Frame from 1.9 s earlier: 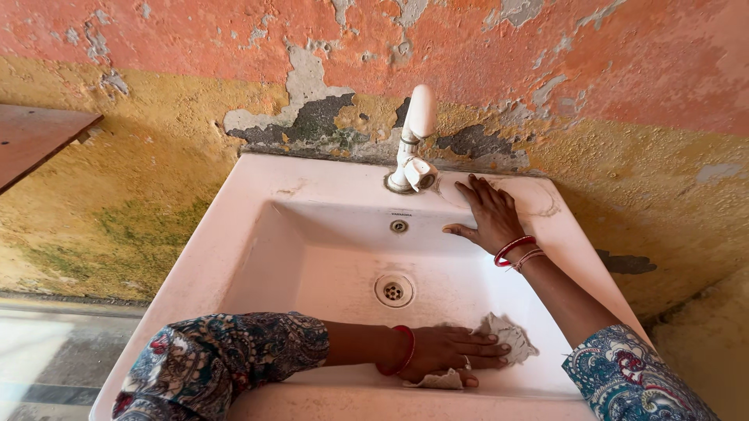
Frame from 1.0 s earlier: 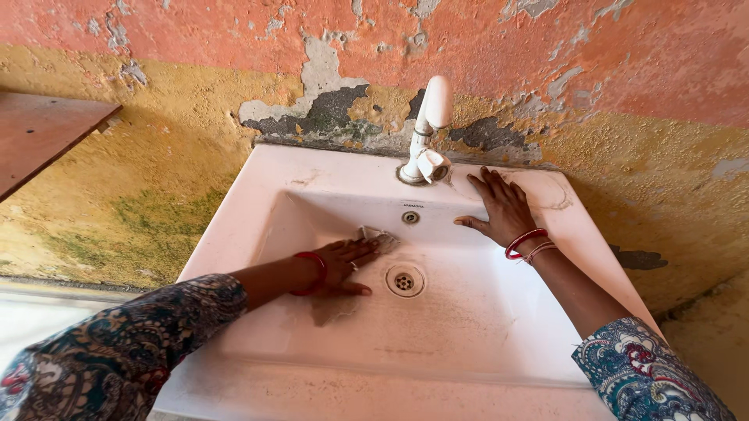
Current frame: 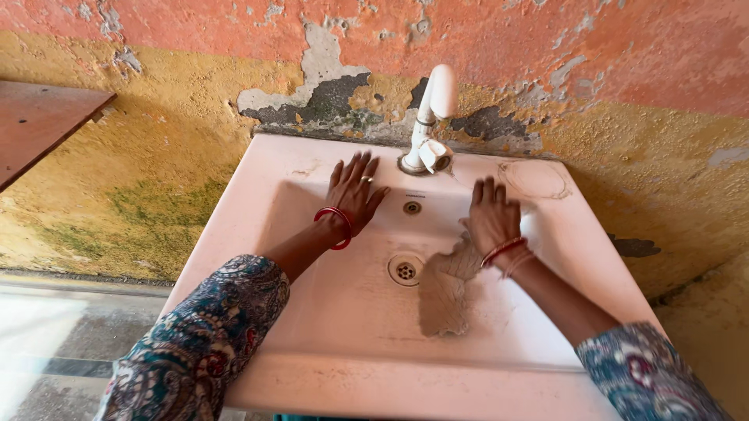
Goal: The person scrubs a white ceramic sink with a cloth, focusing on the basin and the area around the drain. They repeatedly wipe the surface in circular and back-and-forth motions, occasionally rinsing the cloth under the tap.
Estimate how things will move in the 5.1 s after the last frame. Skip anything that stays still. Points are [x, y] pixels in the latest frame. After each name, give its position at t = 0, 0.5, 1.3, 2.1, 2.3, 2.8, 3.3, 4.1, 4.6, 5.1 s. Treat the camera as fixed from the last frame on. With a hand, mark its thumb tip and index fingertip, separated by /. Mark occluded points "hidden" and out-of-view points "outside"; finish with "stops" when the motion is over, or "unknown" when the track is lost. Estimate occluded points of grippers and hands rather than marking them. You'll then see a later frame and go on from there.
grey-beige cleaning cloth: [448, 287] [461, 258] [460, 278] [365, 312] [343, 263] [359, 265] [354, 268] [461, 265] [464, 283] [472, 250]
right hand: [453, 220]/[479, 180] [442, 268]/[439, 258] [459, 301]/[437, 286] [376, 341]/[359, 332] [344, 280]/[323, 273] [354, 272]/[344, 259] [367, 287]/[338, 271] [453, 256]/[441, 245] [451, 280]/[439, 265] [485, 277]/[463, 259]

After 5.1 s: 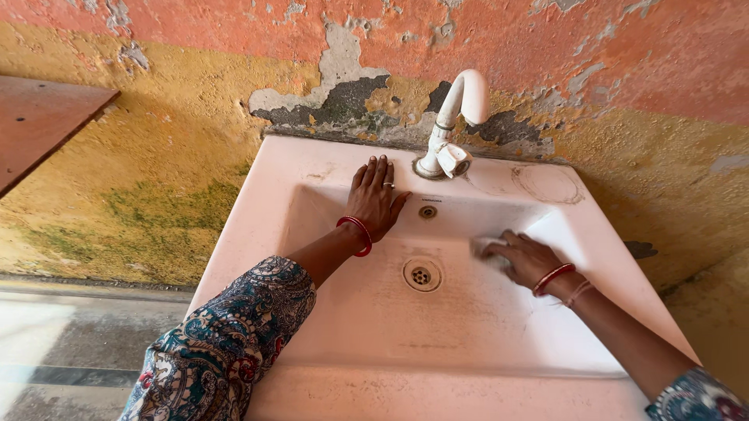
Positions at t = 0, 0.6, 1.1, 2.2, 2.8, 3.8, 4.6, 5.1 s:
grey-beige cleaning cloth: [491, 254] [544, 277] [572, 299] [615, 238] [520, 179] [589, 187] [492, 251] [493, 200]
left hand: [407, 193]/[388, 161] [408, 195]/[390, 161] [418, 227]/[422, 186] [446, 305]/[449, 264] [447, 307]/[450, 266] [444, 307]/[448, 267] [422, 240]/[431, 200] [399, 238]/[405, 182]
right hand: [505, 280]/[482, 263] [555, 307]/[548, 299] [577, 340]/[549, 312] [601, 268]/[587, 232] [510, 182]/[510, 159] [569, 187]/[580, 168] [503, 278]/[476, 255] [490, 233]/[497, 195]

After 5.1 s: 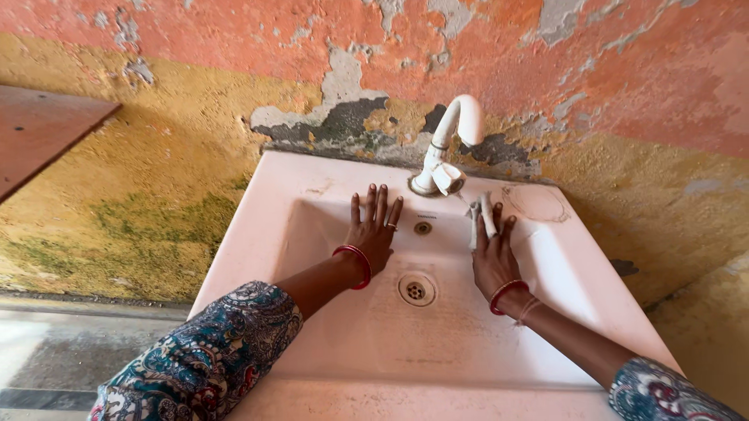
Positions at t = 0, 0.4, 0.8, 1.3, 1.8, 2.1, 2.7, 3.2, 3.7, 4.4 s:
grey-beige cleaning cloth: [481, 216] [435, 248] [481, 207] [508, 208] [433, 204] [375, 207] [359, 178] [394, 170] [264, 164] [321, 175]
left hand: [390, 252]/[398, 198] [389, 250]/[401, 198] [390, 251]/[398, 197] [391, 252]/[399, 198] [403, 246]/[425, 203] [379, 203]/[380, 180] [377, 194]/[368, 190] [421, 187]/[408, 172] [281, 172]/[268, 156] [333, 198]/[330, 166]
right hand: [478, 249]/[485, 212] [447, 263]/[432, 251] [488, 227]/[480, 206] [507, 203]/[508, 188] [436, 239]/[432, 208] [467, 212]/[469, 196] [467, 216]/[467, 192] stops

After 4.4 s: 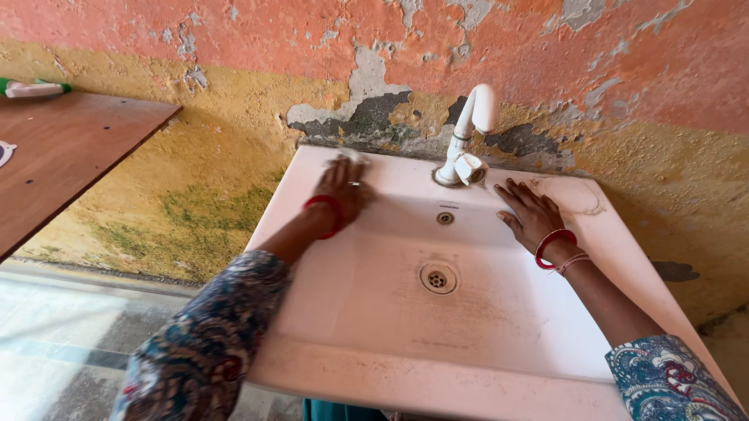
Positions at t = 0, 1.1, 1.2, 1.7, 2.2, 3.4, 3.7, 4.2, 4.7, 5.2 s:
grey-beige cleaning cloth: [349, 170] [425, 223] [418, 221] [461, 230] [412, 209] [329, 209] [304, 159] [325, 168] [307, 171] [294, 232]
left hand: [360, 191]/[358, 161] [390, 242]/[428, 239] [383, 245]/[420, 239] [433, 255]/[464, 243] [409, 250]/[426, 221] [340, 246]/[343, 216] [329, 199]/[319, 162] [351, 227]/[332, 165] [342, 197]/[316, 154] [318, 271]/[300, 219]

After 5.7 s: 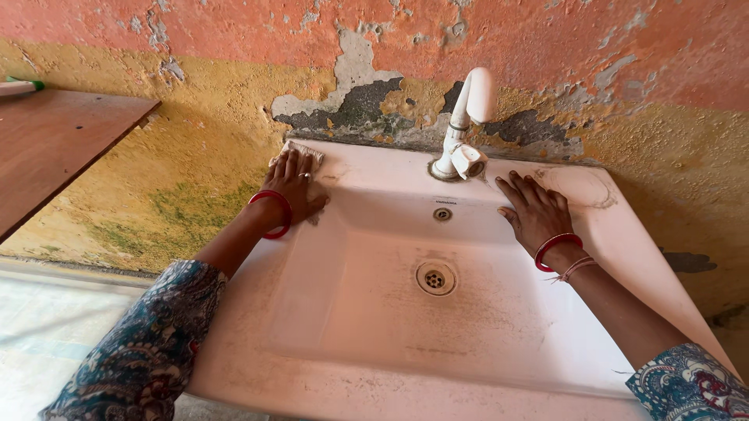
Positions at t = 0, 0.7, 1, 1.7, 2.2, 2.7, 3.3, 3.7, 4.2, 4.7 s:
grey-beige cleaning cloth: [301, 164] [268, 215] [260, 253] [315, 297] [326, 288] [336, 265] [442, 262] [506, 277] [383, 262] [526, 302]
left hand: [329, 198]/[308, 152] [295, 255]/[278, 205] [283, 303]/[263, 246] [315, 328]/[319, 318] [333, 322]/[338, 289] [349, 295]/[358, 252] [449, 305]/[458, 262] [512, 318]/[519, 268] [398, 300]/[403, 251] [536, 324]/[541, 275]

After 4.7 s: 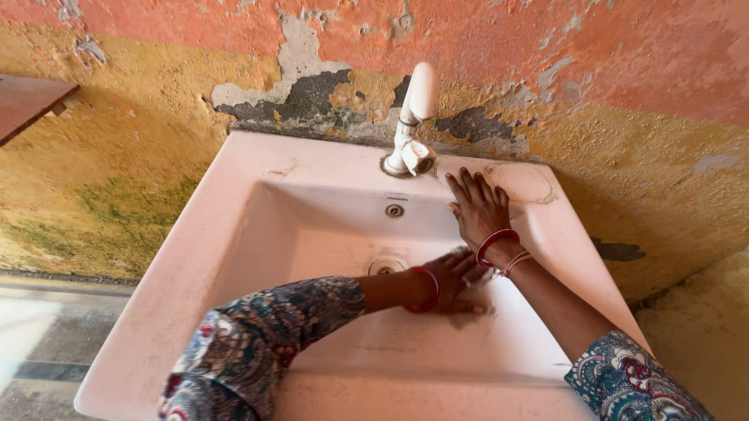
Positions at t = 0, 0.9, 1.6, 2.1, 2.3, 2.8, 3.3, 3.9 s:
grey-beige cleaning cloth: [473, 292] [447, 341] [444, 274] [466, 334] [459, 294] [392, 276] [439, 281] [295, 320]
left hand: [481, 313]/[488, 266] [437, 372]/[469, 355] [450, 314]/[468, 268] [449, 368]/[478, 345] [454, 333]/[472, 291] [388, 216]/[385, 216] [360, 190]/[362, 182] [357, 188]/[360, 183]
right hand: [451, 206]/[450, 174] [450, 206]/[448, 174] [451, 204]/[451, 171] [451, 203]/[450, 170] [452, 204]/[450, 170] [414, 238]/[425, 217] [428, 277]/[427, 252] [321, 341]/[289, 303]

